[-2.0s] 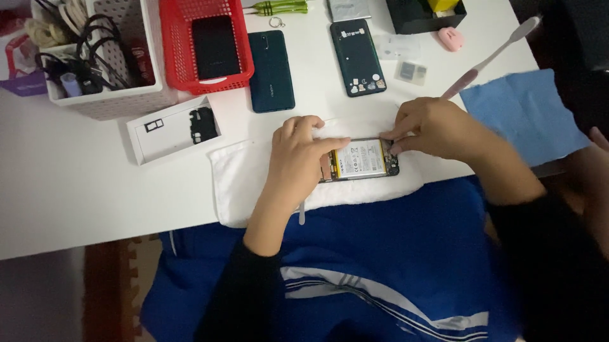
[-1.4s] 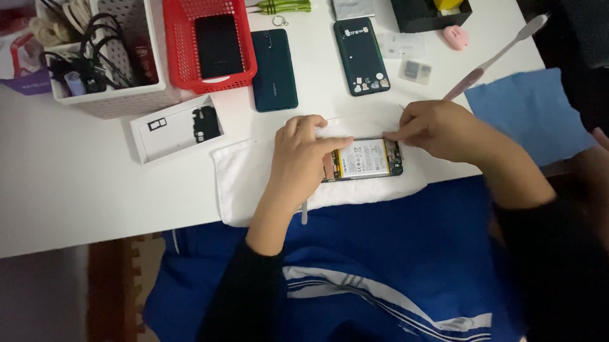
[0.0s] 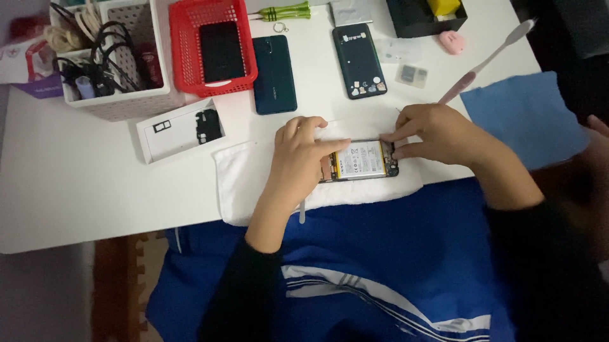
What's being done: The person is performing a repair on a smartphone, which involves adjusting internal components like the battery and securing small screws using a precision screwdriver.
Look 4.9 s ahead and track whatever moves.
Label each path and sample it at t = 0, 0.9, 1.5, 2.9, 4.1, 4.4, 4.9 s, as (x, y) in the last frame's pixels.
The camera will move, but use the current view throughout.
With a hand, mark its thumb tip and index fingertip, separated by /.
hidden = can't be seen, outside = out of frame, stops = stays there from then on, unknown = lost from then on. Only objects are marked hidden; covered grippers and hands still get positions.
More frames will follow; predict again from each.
opened smartphone with exposed battery: (354, 161) (353, 160) (367, 165) stops
small black speaker module: hidden hidden hidden (201, 107) (397, 155) stops
left hand: (323, 158)/(343, 145) (321, 150)/(344, 141) (319, 140)/(338, 129) (191, 119)/(191, 104) (392, 134)/(391, 129) (394, 137)/(393, 132) (396, 140)/(395, 134)
right hand: (392, 156)/(387, 139) (392, 144)/(383, 137) (395, 133)/(387, 124) (318, 247)/(311, 244) (416, 171)/(408, 163) (408, 178)/(403, 172) (409, 179)/(404, 170)

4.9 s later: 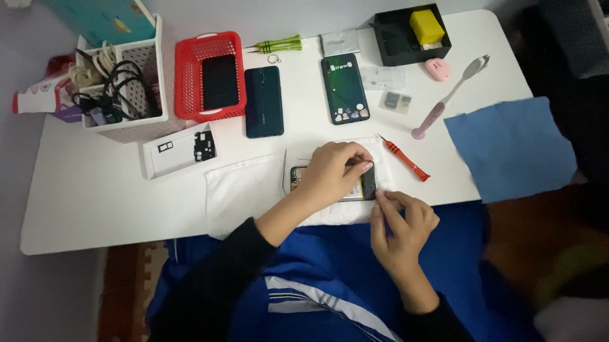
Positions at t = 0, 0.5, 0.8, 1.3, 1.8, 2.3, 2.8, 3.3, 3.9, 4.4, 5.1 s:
opened smartphone with exposed battery: (347, 190) (347, 190) (347, 190) (347, 190) (347, 190) (347, 190) (347, 190) (298, 177) (302, 177) (300, 176) (337, 181)
left hand: (369, 163)/(370, 158) (371, 197)/(376, 162) (366, 200)/(374, 164) (372, 200)/(375, 164) (375, 199)/(375, 164) (368, 198)/(370, 164) (368, 198)/(372, 167) (361, 192)/(370, 169) (359, 192)/(368, 171) (357, 188)/(370, 168) (339, 161)/(343, 158)
right hand: (380, 202)/(375, 193) (384, 201)/(378, 187) (381, 197)/(377, 186) (392, 198)/(387, 185) (395, 200)/(388, 187) (379, 202)/(375, 187) (377, 202)/(373, 187) (373, 209)/(364, 197) (371, 205)/(364, 196) (365, 202)/(362, 197) (365, 198)/(364, 189)

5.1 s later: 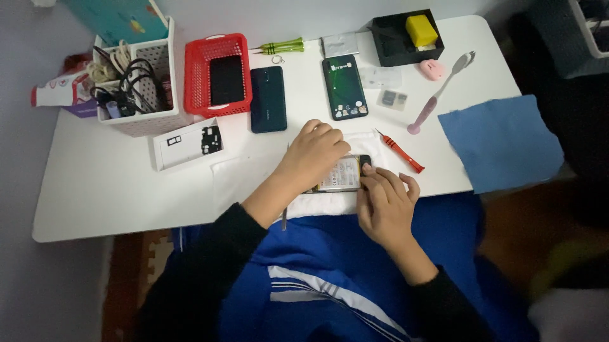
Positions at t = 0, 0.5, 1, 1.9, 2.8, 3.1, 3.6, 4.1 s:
opened smartphone with exposed battery: (336, 174) (331, 175) (328, 176) stops
thin antenna cable: hidden hidden hidden hidden (311, 143) (306, 145) (305, 155) (303, 150)
left hand: (338, 154)/(341, 152) (320, 163)/(326, 157) (306, 169)/(314, 160) (316, 178)/(316, 167) (180, 153)/(176, 139) (212, 139)/(194, 136) (215, 133)/(198, 130) (222, 138)/(203, 130)
right hand: (363, 188)/(361, 180) (346, 182)/(354, 163) (342, 181)/(355, 159) (348, 180)/(353, 158) (336, 145)/(329, 135) (328, 148)/(324, 144) (324, 159)/(319, 156) (325, 160)/(320, 154)

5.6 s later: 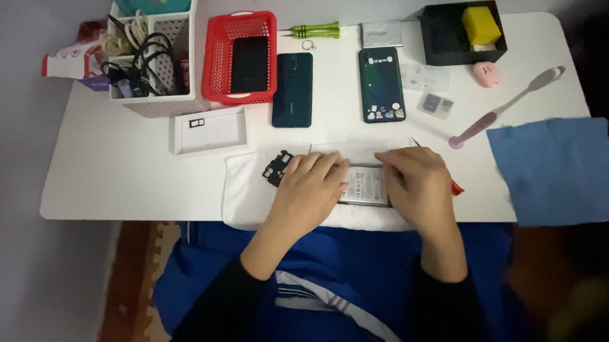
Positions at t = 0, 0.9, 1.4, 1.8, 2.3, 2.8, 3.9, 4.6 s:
opened smartphone with exposed battery: (360, 184) (343, 182) (331, 181) (332, 181) (334, 181) (331, 182) (336, 182) (346, 181)
left hand: (344, 184)/(346, 168) (327, 179)/(325, 167) (312, 171)/(317, 162) (314, 173)/(319, 164) (316, 172)/(321, 165) (316, 172)/(320, 164) (325, 180)/(335, 157) (328, 174)/(326, 161)
right hand: (390, 164)/(376, 157) (353, 173)/(352, 171) (339, 175)/(334, 168) (339, 179)/(328, 167) (336, 182)/(327, 175) (335, 182)/(326, 170) (346, 184)/(339, 167) (346, 197)/(355, 170)

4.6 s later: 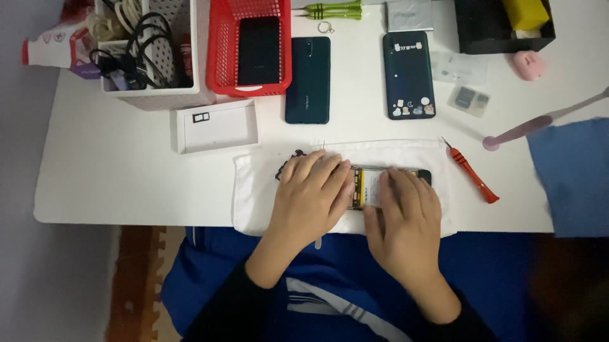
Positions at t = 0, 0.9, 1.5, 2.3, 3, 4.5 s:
opened smartphone with exposed battery: (370, 188) (370, 186) (375, 190) (378, 193) (384, 191) (383, 192)
black motherboard cover plate: (289, 163) (289, 163) (301, 166) (315, 173) (345, 186) (353, 188)
left hand: (350, 181)/(348, 165) (346, 185)/(345, 169) (285, 170)/(297, 147) (323, 188)/(306, 158) (361, 203)/(347, 173) (345, 213)/(347, 194)
right hand: (369, 205)/(380, 175) (349, 199)/(356, 167) (345, 202)/(347, 167) (347, 202)/(345, 168) (363, 206)/(362, 169) (366, 201)/(362, 163)

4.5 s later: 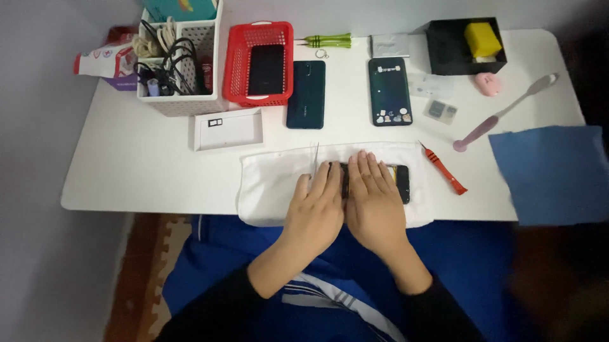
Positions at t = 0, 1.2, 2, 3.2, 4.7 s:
opened smartphone with exposed battery: (369, 182) (364, 184) (356, 184) (360, 183) (364, 183)
red precision screwdriver: (443, 170) (456, 142) (425, 79) (370, 115) (395, 139)
right hand: (355, 192)/(351, 157) (448, 129)/(447, 132) (436, 89)/(437, 83) (381, 109)/(373, 109) (392, 130)/(383, 132)

